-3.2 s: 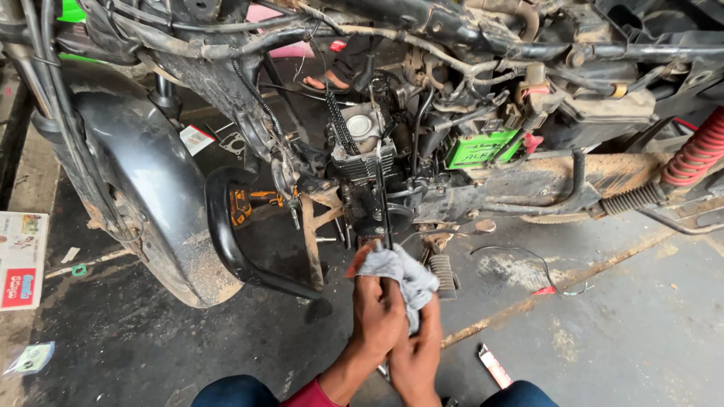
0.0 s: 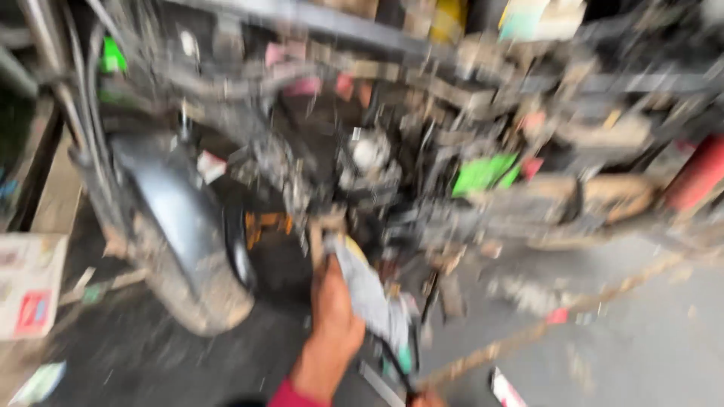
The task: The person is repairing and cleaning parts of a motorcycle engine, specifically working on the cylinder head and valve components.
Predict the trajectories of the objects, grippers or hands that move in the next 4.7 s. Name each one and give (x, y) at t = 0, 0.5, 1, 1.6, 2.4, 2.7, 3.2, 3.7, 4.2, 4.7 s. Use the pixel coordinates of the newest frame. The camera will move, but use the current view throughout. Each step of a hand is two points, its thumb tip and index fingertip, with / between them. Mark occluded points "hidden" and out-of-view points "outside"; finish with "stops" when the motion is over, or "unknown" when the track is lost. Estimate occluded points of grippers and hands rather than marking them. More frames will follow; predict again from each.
grey rag with orange patch: (371, 300) (374, 317) (335, 299) (351, 310) (382, 263) (386, 269) (393, 264) (389, 264) (393, 261) (385, 246)
long black cam chain guide: (393, 360) (392, 373) (458, 354) hidden hidden hidden hidden hidden hidden hidden
timing chain: (343, 156) (343, 156) (343, 156) (343, 156) hidden hidden hidden (330, 147) (336, 152) (335, 151)
left hand: (330, 264)/(345, 258) (334, 268)/(357, 261) (320, 250)/(322, 288) (346, 221)/(339, 205) (389, 187)/(364, 164) (401, 192)/(369, 166) (401, 194)/(373, 174) (397, 198)/(360, 165) (395, 181)/(364, 166) (373, 174)/(372, 158)

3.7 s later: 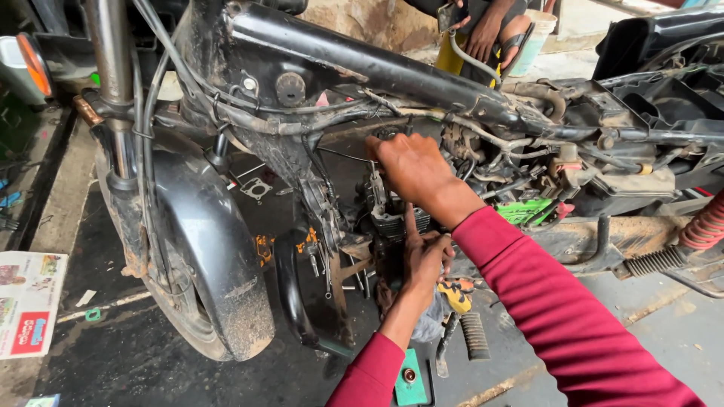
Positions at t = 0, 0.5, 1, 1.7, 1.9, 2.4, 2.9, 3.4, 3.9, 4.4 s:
grey rag with orange patch: (437, 311) (439, 307) (429, 288) (413, 296) (414, 294) (379, 296) (338, 298) (356, 286) (358, 284) (354, 276)
timing chain: (379, 187) (383, 190) (381, 189) (403, 181) (400, 184) (411, 188) (420, 193) hidden hidden hidden
left hand: (448, 244)/(407, 204) (445, 225)/(409, 204) (419, 213)/(418, 196) (420, 235)/(413, 213) (418, 239)/(406, 208) (416, 325)/(420, 314) (411, 202)/(411, 182) (411, 191)/(412, 181) (401, 194)/(402, 184) (398, 205)/(398, 195)
right hand: (390, 163)/(374, 145) (392, 166)/(373, 152) (384, 162)/(382, 160) (409, 201)/(411, 175) (408, 203)/(409, 187) (414, 178)/(417, 165) (423, 172)/(422, 169) (431, 165)/(434, 165) (438, 159)/(442, 158) (438, 164)/(439, 164)

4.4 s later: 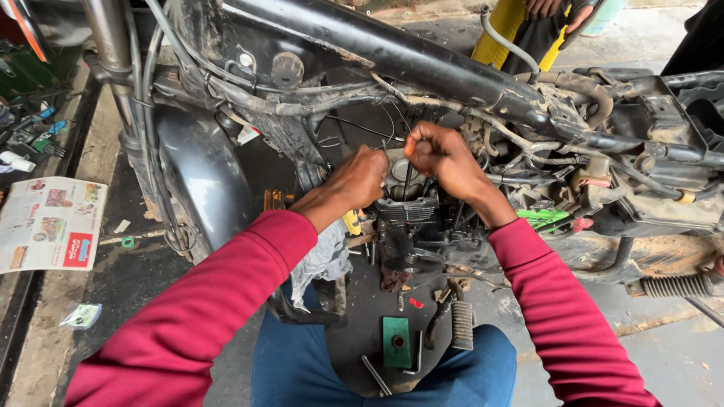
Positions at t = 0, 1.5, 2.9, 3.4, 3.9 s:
grey rag with orange patch: (326, 251) (295, 328) (403, 359) (432, 346) (453, 336)
left hand: (376, 187)/(377, 176) (300, 246)/(295, 288) (416, 357)/(414, 331) unknown
right hand: (413, 152)/(414, 152) (419, 183)/(408, 157) unknown

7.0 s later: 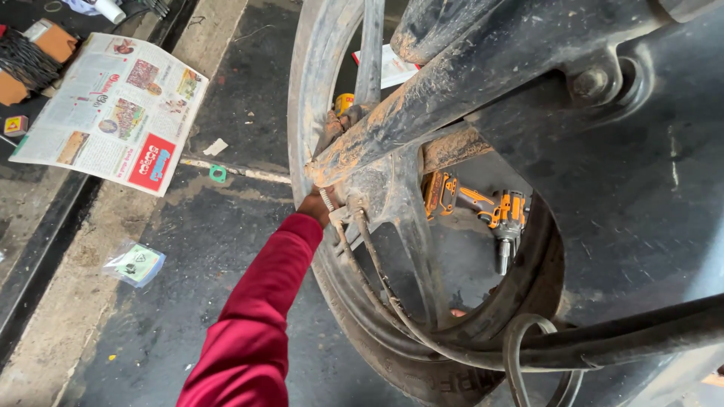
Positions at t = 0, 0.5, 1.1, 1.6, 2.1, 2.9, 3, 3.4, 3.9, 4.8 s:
metal valve cover holding bolts: hidden (386, 223) (411, 247) (472, 273) (491, 401) outside stops
round cam sprocket: hidden hidden hidden hidden (484, 389) outside outside outside outside outside
left hand: (336, 191)/(336, 183) (347, 217)/(348, 206) (277, 320)/(274, 323) outside outside outside outside outside outside outside/(461, 394)

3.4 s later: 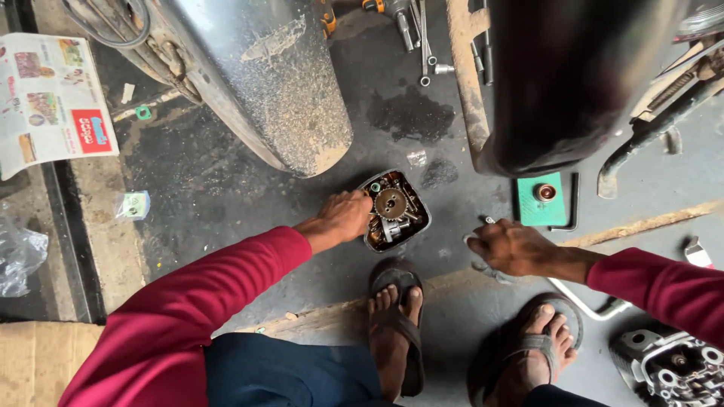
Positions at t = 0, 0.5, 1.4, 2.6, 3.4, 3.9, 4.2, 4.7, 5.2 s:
round cam sprocket: (390, 203) (390, 203) (401, 190) hidden hidden hidden hidden hidden hidden
left hand: (366, 218)/(361, 210) (368, 224)/(368, 214) (359, 197)/(361, 184) (351, 217)/(351, 215) (366, 215)/(354, 207) (351, 232)/(340, 224) (336, 267)/(327, 258) (337, 266)/(329, 259) (346, 228)/(338, 223)
right hand: (473, 251)/(480, 253) (443, 244)/(448, 242) (398, 194)/(402, 176) (389, 207)/(392, 193) (460, 263)/(446, 239) (440, 227)/(412, 197) (441, 214)/(404, 183) (430, 187)/(408, 187) (419, 173)/(398, 182)

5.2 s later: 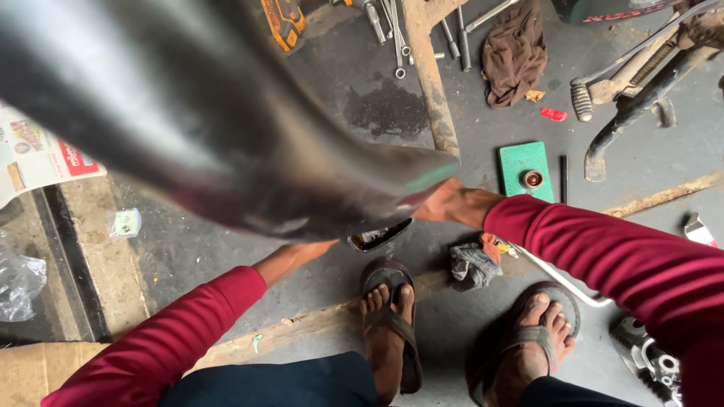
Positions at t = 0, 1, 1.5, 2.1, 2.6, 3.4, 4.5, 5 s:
round cam sprocket: hidden hidden hidden (388, 186) (381, 186) (384, 163) (383, 171) (381, 168)
left hand: (338, 221)/(329, 216) (323, 208)/(325, 208) (348, 189)/(353, 197) (370, 191)/(386, 165) (371, 220)/(365, 199) (356, 219)/(347, 206) (346, 204)/(348, 206) (345, 208)/(347, 206)
right hand: (408, 162)/(389, 172) (359, 203)/(354, 208) (438, 185)/(442, 178) (433, 160)/(425, 158) (392, 205)/(373, 177) (379, 161)/(388, 164) (370, 174)/(386, 169) (371, 169)/(387, 170)

